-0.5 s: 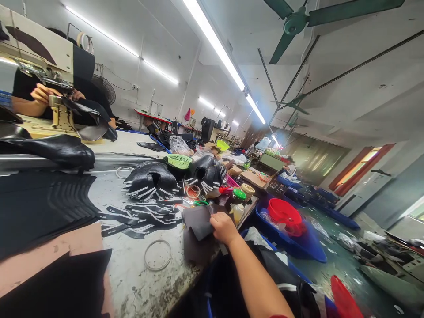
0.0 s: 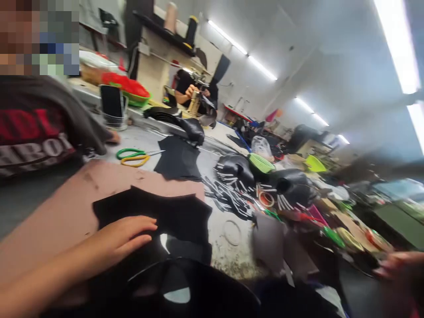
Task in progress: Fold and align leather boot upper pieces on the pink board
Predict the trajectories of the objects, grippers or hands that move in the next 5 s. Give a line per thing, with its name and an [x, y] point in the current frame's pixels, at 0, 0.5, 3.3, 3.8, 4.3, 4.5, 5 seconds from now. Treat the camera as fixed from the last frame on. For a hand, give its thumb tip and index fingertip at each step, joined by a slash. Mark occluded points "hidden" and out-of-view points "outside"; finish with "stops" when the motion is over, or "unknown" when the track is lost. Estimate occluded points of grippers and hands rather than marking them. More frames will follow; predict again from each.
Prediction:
black leather boot upper: [179, 283] [141, 283] [151, 280] [154, 281] [141, 286] [135, 293] [150, 287]
brown leather lining piece: [230, 219] [167, 216] [124, 260] [124, 263] [114, 264] [113, 265] [128, 258]
left hand: [146, 238]/[152, 232] outside/[107, 299] unknown

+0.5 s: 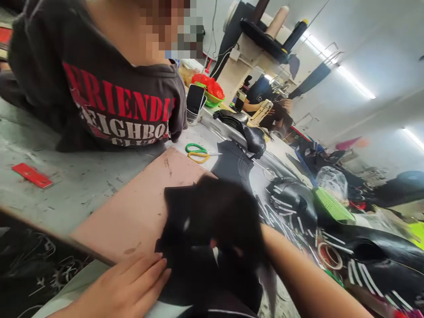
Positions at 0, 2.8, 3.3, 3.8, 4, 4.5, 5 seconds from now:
black leather boot upper: [202, 281] [205, 280] [207, 283] [204, 286] [199, 290] [206, 288] [211, 284]
brown leather lining piece: [229, 221] [182, 243] [181, 246] [180, 245] [180, 246] [187, 244] [189, 248]
right hand: [217, 228]/[220, 227] [207, 221]/[213, 235] [206, 220]/[211, 233] [206, 220]/[212, 234] [207, 221]/[215, 235] [207, 220]/[212, 234] [205, 219]/[209, 230]

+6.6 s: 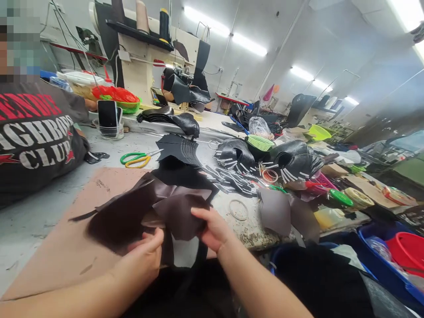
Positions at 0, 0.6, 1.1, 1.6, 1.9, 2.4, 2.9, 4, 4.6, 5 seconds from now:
black leather boot upper: [129, 221] [115, 229] [116, 233] [120, 236] [119, 238] [119, 234] [121, 235] [117, 234] stops
brown leather lining piece: [174, 205] [164, 213] [169, 210] [170, 213] [171, 214] [171, 212] [171, 206] [171, 206] [173, 210] [171, 210]
left hand: [150, 255]/[156, 247] [173, 242]/[164, 243] [177, 249]/[165, 254] [173, 252]/[158, 260] [173, 255]/[159, 261] [172, 251]/[159, 259] [191, 268]/[202, 252] [174, 261]/[187, 236] [170, 237]/[164, 235] [170, 241]/[170, 239]
right hand: [191, 208]/[189, 198] [193, 197]/[192, 207] [196, 242]/[208, 243] [195, 245]/[211, 242] [194, 245]/[212, 241] [194, 243]/[211, 242] [199, 242]/[210, 241] [193, 227]/[197, 228] [196, 240]/[211, 239] [195, 244]/[212, 241]

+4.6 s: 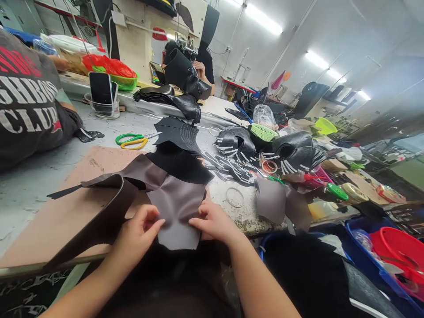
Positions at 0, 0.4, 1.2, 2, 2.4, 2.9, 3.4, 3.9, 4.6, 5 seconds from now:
black leather boot upper: [106, 210] [109, 211] [108, 214] [111, 208] [112, 203] [115, 200] [112, 211] [109, 212] [160, 250] [160, 250]
brown leather lining piece: [167, 194] [165, 194] [165, 193] [164, 190] [162, 187] [161, 185] [160, 187] [161, 190] [162, 204] [163, 198]
left hand: [163, 219]/[157, 217] [163, 224]/[163, 222] [162, 226]/[169, 223] [179, 285]/[189, 233] [190, 219]/[195, 222] [193, 220]/[199, 200] [191, 222]/[192, 202] [77, 189]/[101, 164] [97, 231]/[128, 215] [107, 236]/[149, 214]
right hand: [189, 224]/[204, 223] [188, 227]/[205, 225] [191, 229]/[204, 226] [197, 199]/[203, 195] [200, 194]/[196, 190] [200, 190]/[198, 185] [192, 198]/[184, 192] [152, 259]/[158, 220] [208, 216]/[195, 215] [179, 230]/[172, 212]

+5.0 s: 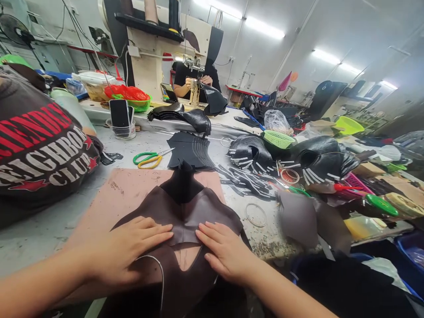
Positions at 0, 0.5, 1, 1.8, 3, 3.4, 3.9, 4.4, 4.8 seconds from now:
black leather boot upper: [185, 281] [177, 276] [183, 271] [175, 277] [184, 286] [188, 292] [185, 296] [180, 301] [185, 298]
brown leather lining piece: [184, 219] [183, 222] [182, 222] [180, 223] [178, 236] [181, 241] [180, 242] [178, 242] [195, 227]
left hand: [133, 265]/[171, 239] [136, 256]/[171, 242] unknown
right hand: [203, 256]/[194, 234] [198, 241]/[186, 236] [193, 243]/[183, 233] [193, 236]/[180, 232] [191, 237]/[177, 223] [186, 228]/[177, 219] [184, 231]/[176, 213] [202, 223]/[210, 200] [186, 255]/[178, 247]

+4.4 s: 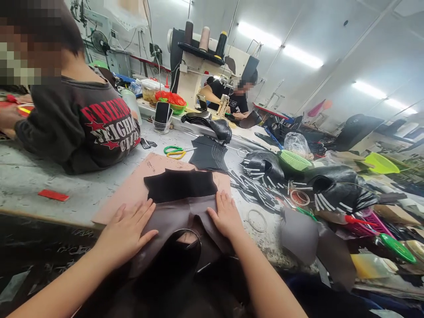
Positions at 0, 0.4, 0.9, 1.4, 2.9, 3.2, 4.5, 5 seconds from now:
black leather boot upper: [180, 258] [186, 254] [186, 258] [185, 264] [258, 193] [229, 188] [189, 225] [183, 227]
brown leather lining piece: [187, 216] [203, 207] [197, 213] [189, 223] hidden hidden [210, 204] [204, 202]
left hand: [150, 230]/[151, 208] [175, 212]/[188, 206] [181, 221]/[196, 208] [163, 243]/[172, 215] [198, 140]/[209, 144] [161, 190]/[175, 201] [193, 209]/[187, 208] [193, 207]/[188, 207]
right hand: [208, 209]/[219, 193] [193, 225]/[188, 219] [193, 221]/[193, 228] [202, 226]/[196, 225] unknown

